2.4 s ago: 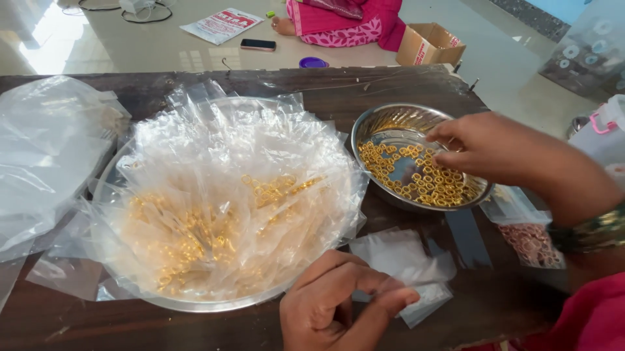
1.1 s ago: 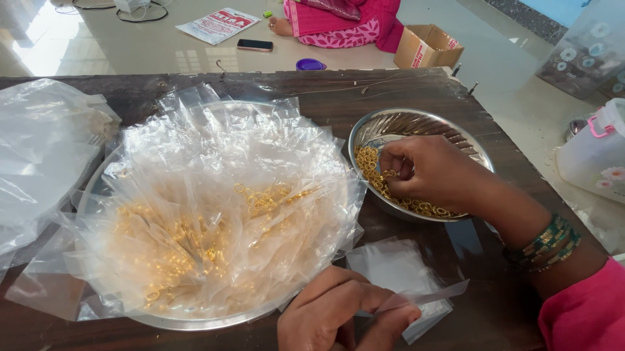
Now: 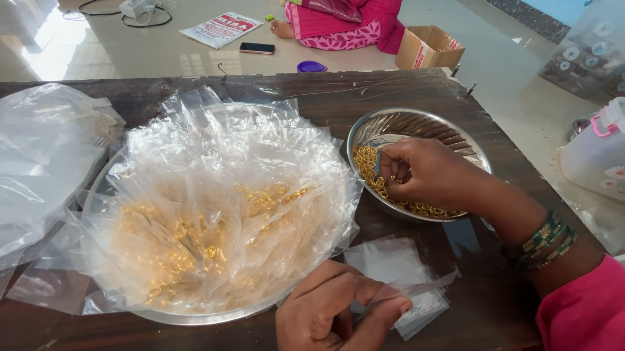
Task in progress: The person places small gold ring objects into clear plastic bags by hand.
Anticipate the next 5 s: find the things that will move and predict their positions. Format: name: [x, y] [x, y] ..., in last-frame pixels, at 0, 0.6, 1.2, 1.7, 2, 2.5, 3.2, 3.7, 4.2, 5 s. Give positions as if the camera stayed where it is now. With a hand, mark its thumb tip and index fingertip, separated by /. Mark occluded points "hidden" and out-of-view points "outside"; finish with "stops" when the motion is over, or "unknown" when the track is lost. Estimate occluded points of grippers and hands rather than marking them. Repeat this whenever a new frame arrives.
small clear plastic bag: [412, 291] [410, 288] [414, 291] [414, 289] [414, 288] [415, 288] [404, 280] [393, 272] [394, 256] [393, 281]
bunch of small gold rings: [393, 178] [398, 168] [417, 146] [414, 144] [414, 144] [416, 144] hidden hidden [467, 175] [452, 253]
left hand: [404, 308]/[386, 302] [402, 307]/[388, 297] [404, 308]/[388, 300] [407, 307]/[394, 294] [409, 305]/[394, 295] [405, 305]/[394, 293] [396, 297]/[388, 288] [388, 290]/[380, 283] [385, 285]/[365, 299] [389, 290]/[375, 289]
right hand: [390, 190]/[394, 179] [396, 182]/[394, 174] [423, 134]/[413, 137] [426, 127]/[409, 129] [426, 128]/[409, 130] [425, 133]/[409, 129] [415, 138]/[406, 132] [425, 155]/[411, 155] [462, 210]/[437, 216] [452, 293]/[425, 299]

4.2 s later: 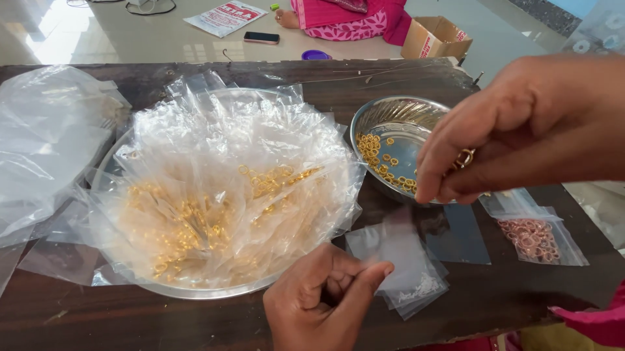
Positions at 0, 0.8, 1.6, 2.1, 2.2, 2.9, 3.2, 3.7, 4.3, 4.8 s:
small clear plastic bag: [391, 239] [387, 261] [389, 257] [387, 255] [385, 257] [378, 266] [376, 261] [376, 259] [378, 252] [384, 255]
bunch of small gold rings: [463, 158] [445, 231] [439, 220] [429, 212] [425, 215] [407, 229] [402, 222] [399, 219] [417, 206] [432, 224]
left hand: [381, 267]/[361, 280] [384, 271]/[371, 270] [383, 271]/[372, 269] [386, 273]/[375, 267] [387, 275]/[376, 268] [386, 273]/[377, 263] [387, 274]/[378, 263] [387, 275]/[377, 265] [384, 271]/[365, 277] [383, 270]/[363, 273]
right hand: [457, 192]/[432, 198] [443, 269]/[417, 274] [436, 253]/[415, 247] [424, 242]/[411, 234] [419, 247]/[405, 237] [402, 262]/[384, 261] [398, 256]/[383, 255] [392, 252]/[373, 249] [413, 238]/[389, 228] [429, 255]/[413, 245]

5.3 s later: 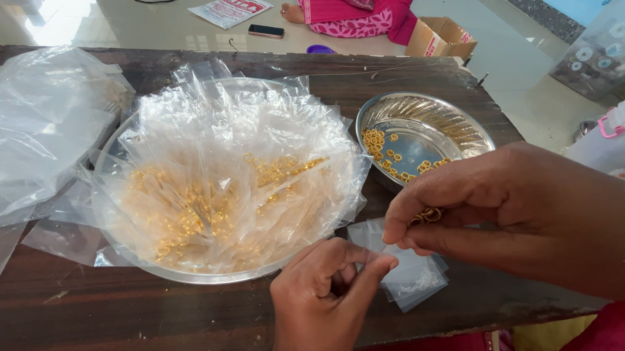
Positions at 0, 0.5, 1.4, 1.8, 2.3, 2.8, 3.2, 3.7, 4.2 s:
small clear plastic bag: [385, 248] [384, 251] [391, 248] [389, 242] [391, 240] [389, 238] [383, 227] [384, 242] [380, 249]
bunch of small gold rings: [427, 215] [424, 225] [401, 224] [390, 236] [394, 237] [393, 238] [387, 226] [386, 242] [381, 254]
left hand: [389, 262]/[368, 265] [386, 260]/[365, 266] [386, 262]/[369, 260] [380, 259]/[370, 252] [369, 252]/[372, 241] [365, 253]/[370, 237] [363, 252]/[370, 234] [360, 247]/[367, 235] [365, 251]/[372, 237]
right hand: [419, 247]/[401, 245] [416, 255]/[406, 250] [411, 227]/[392, 223] [402, 228]/[390, 221] [396, 230]/[388, 217] [402, 221]/[380, 204] [443, 199]/[407, 175] [432, 229]/[417, 195] [412, 242]/[408, 215]

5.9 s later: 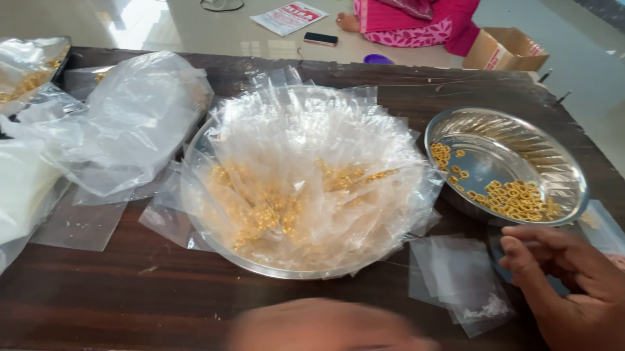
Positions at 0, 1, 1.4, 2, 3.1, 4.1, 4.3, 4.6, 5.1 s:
small clear plastic bag: hidden [460, 283] [460, 283] [460, 283] [460, 283] [460, 290] [465, 299] [451, 289] [459, 304]
right hand: [509, 247]/[515, 232] [481, 342]/[465, 291] [524, 329]/[513, 298] [530, 318]/[515, 286] [442, 226]/[442, 198] [495, 305]/[492, 281] [500, 325]/[497, 298] [482, 314]/[481, 275] [479, 325]/[477, 292]

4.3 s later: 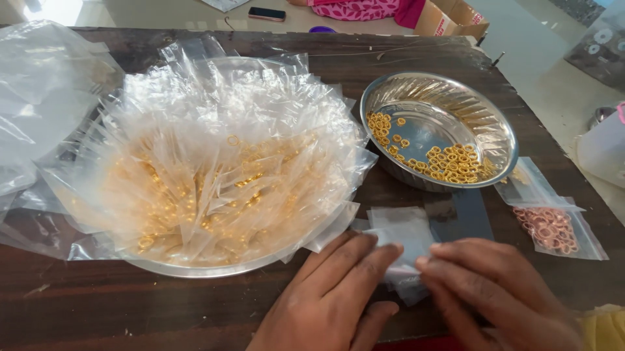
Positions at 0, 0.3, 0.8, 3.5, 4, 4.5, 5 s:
small clear plastic bag: [405, 261] [391, 254] [400, 267] [413, 188] [375, 123] [410, 182] hidden
bunch of small gold rings: hidden hidden hidden [414, 135] [422, 118] [422, 111] [422, 118]
large steel tray of filled plastic bags: [221, 166] [221, 166] [221, 166] [221, 166] [221, 166] [221, 166] [231, 177]
left hand: [386, 304]/[390, 244] [365, 275]/[373, 248] [376, 272]/[378, 260] [382, 206]/[387, 206] [343, 126]/[348, 115] [357, 208]/[369, 199] [375, 286]/[398, 274]
right hand: [436, 283]/[431, 257] [419, 274]/[416, 236] [419, 285]/[416, 253] [410, 147]/[409, 145] [438, 107]/[420, 105] [440, 98]/[421, 94] [432, 101]/[416, 102]

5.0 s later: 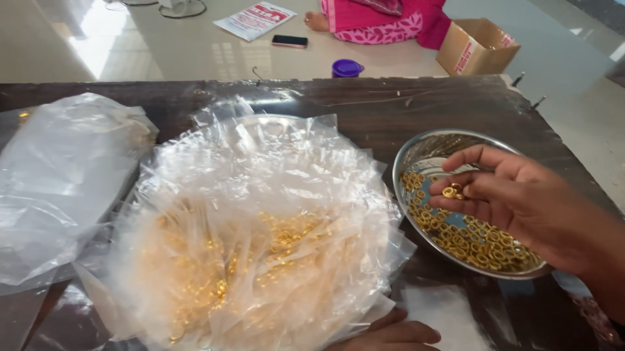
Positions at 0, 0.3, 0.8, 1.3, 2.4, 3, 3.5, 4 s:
small clear plastic bag: hidden hidden hidden [434, 312] [443, 320] [424, 312] [441, 315] [430, 289]
bunch of small gold rings: [453, 191] [451, 193] [462, 198] [467, 207] [471, 209] [477, 211] [521, 274] [500, 294]
large steel tray of filled plastic bags: [254, 234] [246, 231] [239, 227] [252, 230] stops
left hand: outside [395, 342]/[411, 331] [405, 329]/[397, 320] [429, 321]/[427, 324] [440, 327]/[408, 344] [440, 328]/[430, 330] [440, 320]/[436, 308] [424, 290]/[424, 281]
right hand: [464, 176]/[446, 173] [464, 175]/[445, 175] [477, 194]/[459, 181] [487, 195]/[460, 185] [480, 197]/[458, 192] [495, 199]/[467, 195] [478, 325]/[453, 278] [459, 308]/[444, 304]

